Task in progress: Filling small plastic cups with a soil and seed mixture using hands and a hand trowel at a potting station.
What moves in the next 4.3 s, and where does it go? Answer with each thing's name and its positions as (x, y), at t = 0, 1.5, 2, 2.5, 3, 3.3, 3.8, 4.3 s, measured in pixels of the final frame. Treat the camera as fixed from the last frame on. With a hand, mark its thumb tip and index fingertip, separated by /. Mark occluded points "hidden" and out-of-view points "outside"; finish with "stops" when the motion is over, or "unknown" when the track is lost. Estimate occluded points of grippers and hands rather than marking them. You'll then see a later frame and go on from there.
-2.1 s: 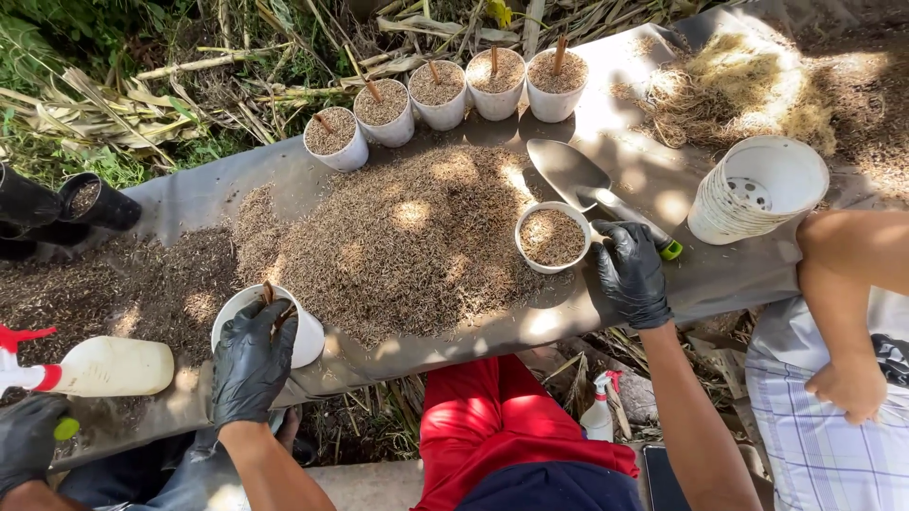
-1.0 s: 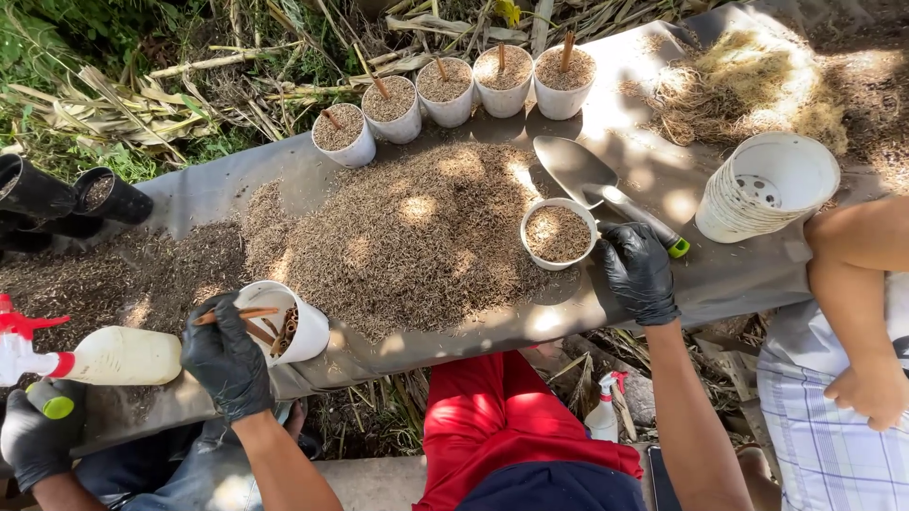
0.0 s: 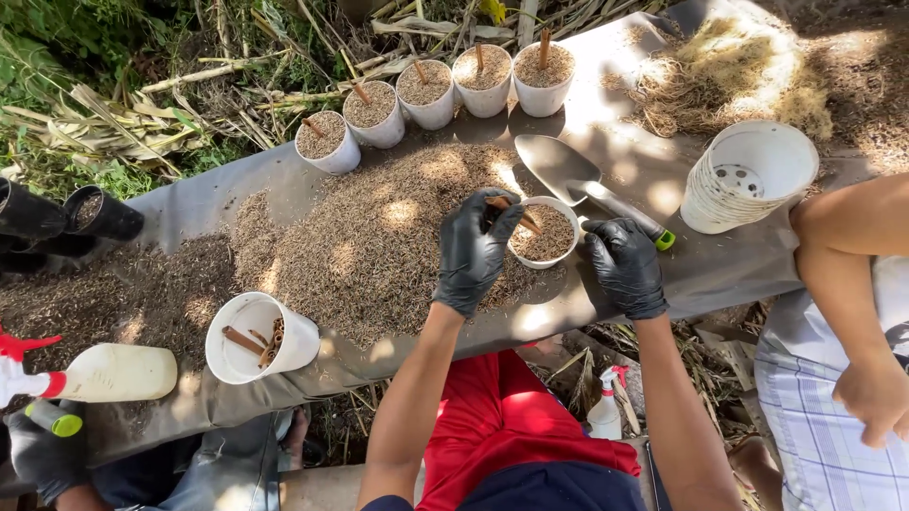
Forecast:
brown stick cutting: (517, 214) (537, 206) (540, 200) (548, 205) (543, 216) (549, 218) (550, 222) hidden
left hand: (518, 205)/(511, 201) (545, 196)/(549, 216) (535, 231)/(532, 210) (557, 266)/(534, 198) (563, 255)/(542, 206) (568, 260)/(535, 206) (565, 259)/(530, 201) (562, 258)/(532, 197)
right hand: (590, 233)/(586, 225) (584, 232)/(581, 227) (533, 209)/(536, 189) (542, 210)/(544, 199) (530, 221)/(539, 213) (533, 223)/(545, 217) (544, 228)/(544, 216) (545, 231)/(545, 218)

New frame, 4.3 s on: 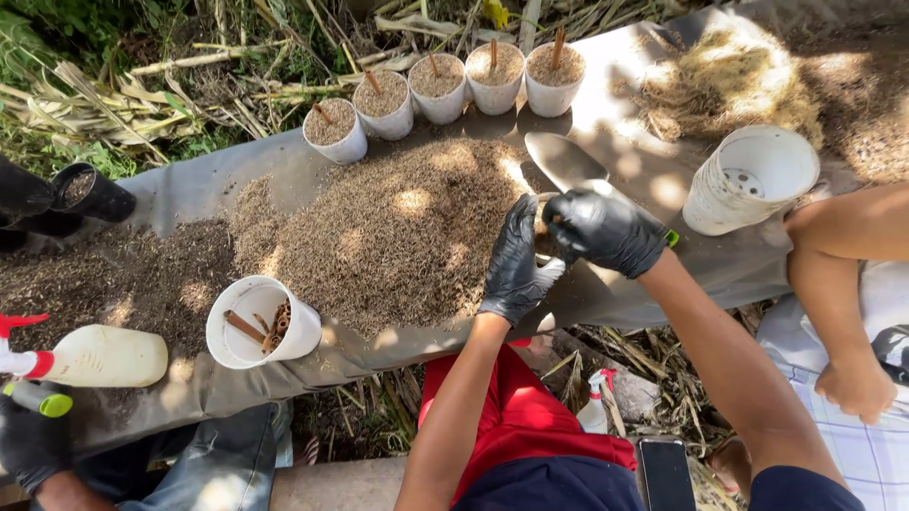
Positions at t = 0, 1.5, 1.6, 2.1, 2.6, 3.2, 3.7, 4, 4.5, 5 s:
white plastic cup of soil mix: (548, 231) (551, 228) (552, 226) (561, 229) (533, 257) (540, 220) stops
hand trowel with green and black handle: (581, 172) (581, 172) (581, 172) (590, 186) (542, 208) (637, 197) (619, 207) (617, 204) (618, 198) (621, 194)
left hand: (569, 254)/(542, 193) (561, 283)/(554, 227) (556, 281)/(543, 223) (580, 258)/(534, 196) (557, 288)/(503, 216) (571, 234)/(503, 180) (550, 240)/(514, 184) (556, 249)/(518, 183) (553, 248)/(512, 181) (561, 245)/(513, 177)
right hand: (556, 226)/(556, 213) (570, 256)/(570, 239) (576, 252)/(572, 237) (624, 214)/(635, 210) (579, 221)/(589, 217) (695, 233)/(689, 196) (687, 227)/(674, 202) (692, 216)/(666, 197) (681, 203)/(715, 207) (718, 199)/(672, 186)

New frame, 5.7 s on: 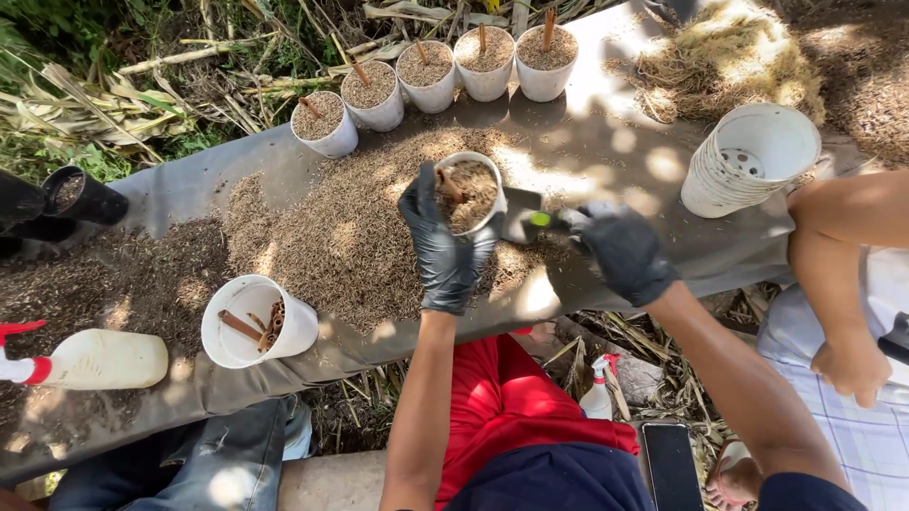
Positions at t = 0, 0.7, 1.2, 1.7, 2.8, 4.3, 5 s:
white plastic cup of soil mix: (469, 196) (534, 191) (539, 201) stops
hand trowel with green and black handle: (525, 217) (653, 195) (620, 189) (612, 182) (624, 182) (635, 187) (608, 182)
left hand: (505, 217)/(424, 163) (559, 202)/(499, 151) (553, 227)/(505, 161) (555, 224)/(505, 161) (561, 221)/(514, 160) (553, 220)/(509, 157) (556, 234)/(526, 157)
right hand: (597, 237)/(594, 234) (717, 236)/(696, 207) (689, 206)/(668, 193) (700, 195)/(659, 178) (692, 207)/(687, 198) (688, 225)/(662, 197) (647, 226)/(641, 197)

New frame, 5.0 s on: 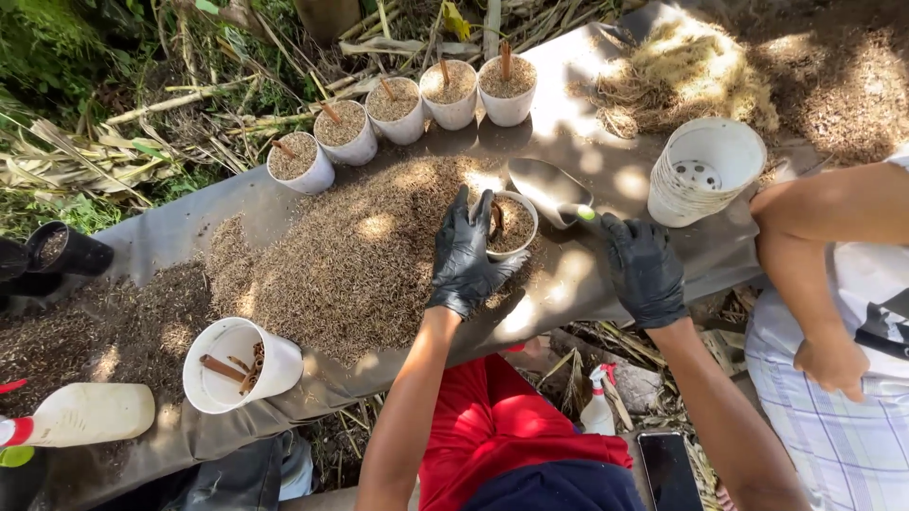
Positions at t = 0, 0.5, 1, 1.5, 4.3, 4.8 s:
hand trowel with green and black handle: (568, 203) (548, 183) stops
left hand: (524, 256)/(488, 184) (514, 267)/(488, 198) (502, 269)/(489, 213) (509, 270)/(495, 210) (496, 259)/(498, 223) (507, 265)/(502, 212)
right hand: (615, 240)/(606, 213) (521, 269)/(525, 213) (526, 242)/(523, 196) (555, 197)/(532, 175) (552, 225)/(546, 206) (527, 250)/(498, 203)

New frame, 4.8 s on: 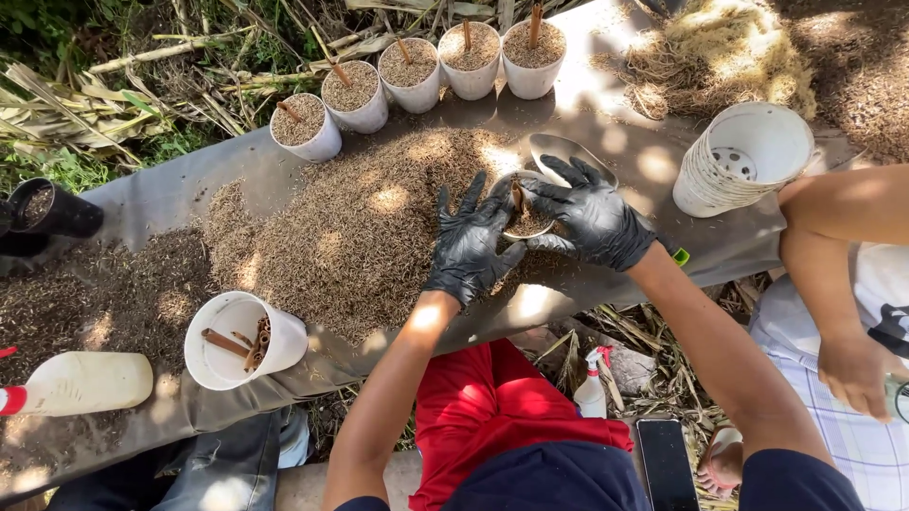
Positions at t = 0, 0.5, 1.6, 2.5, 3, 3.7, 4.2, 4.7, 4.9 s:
left hand: (521, 249)/(519, 192) (523, 246)/(519, 188) (517, 243)/(508, 185) (521, 241)/(512, 189) (518, 248)/(506, 207) (463, 220)/(484, 196) (524, 249)/(519, 214) (527, 250)/(519, 208) (537, 258)/(518, 196)
right hand: (543, 235)/(517, 184) (544, 220)/(524, 186) (528, 232)/(510, 184) (576, 190)/(531, 180) (578, 172)/(541, 170) (538, 228)/(527, 213) (577, 226)/(553, 179) (544, 238)/(528, 198) (558, 222)/(535, 194)

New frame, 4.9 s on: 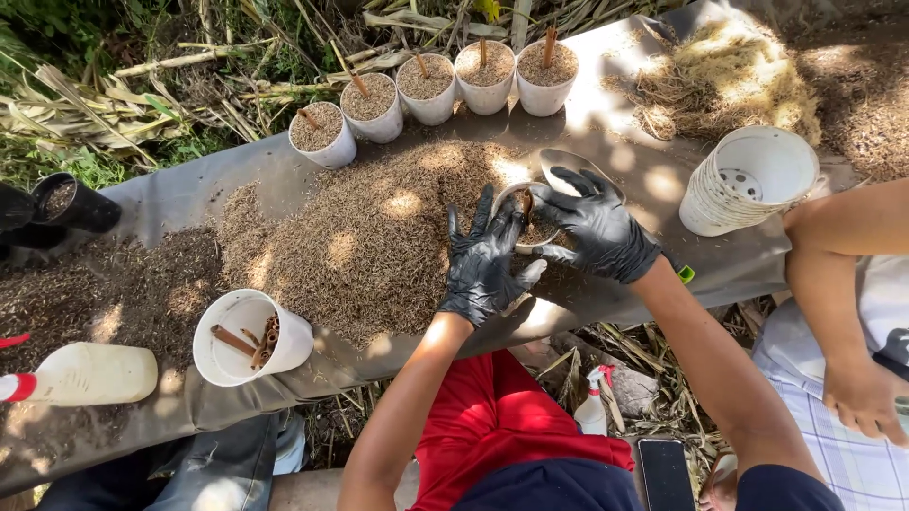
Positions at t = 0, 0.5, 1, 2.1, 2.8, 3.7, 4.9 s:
left hand: (548, 267)/(532, 206) (537, 265)/(525, 217) (534, 254)/(540, 224) (526, 246)/(526, 230) (531, 260)/(522, 206) stops
right hand: (570, 234)/(548, 206) (547, 244)/(540, 213) (545, 249)/(540, 227) (582, 259)/(588, 185) (590, 241)/(571, 168) (544, 252)/(535, 204) (581, 197)/(553, 187)

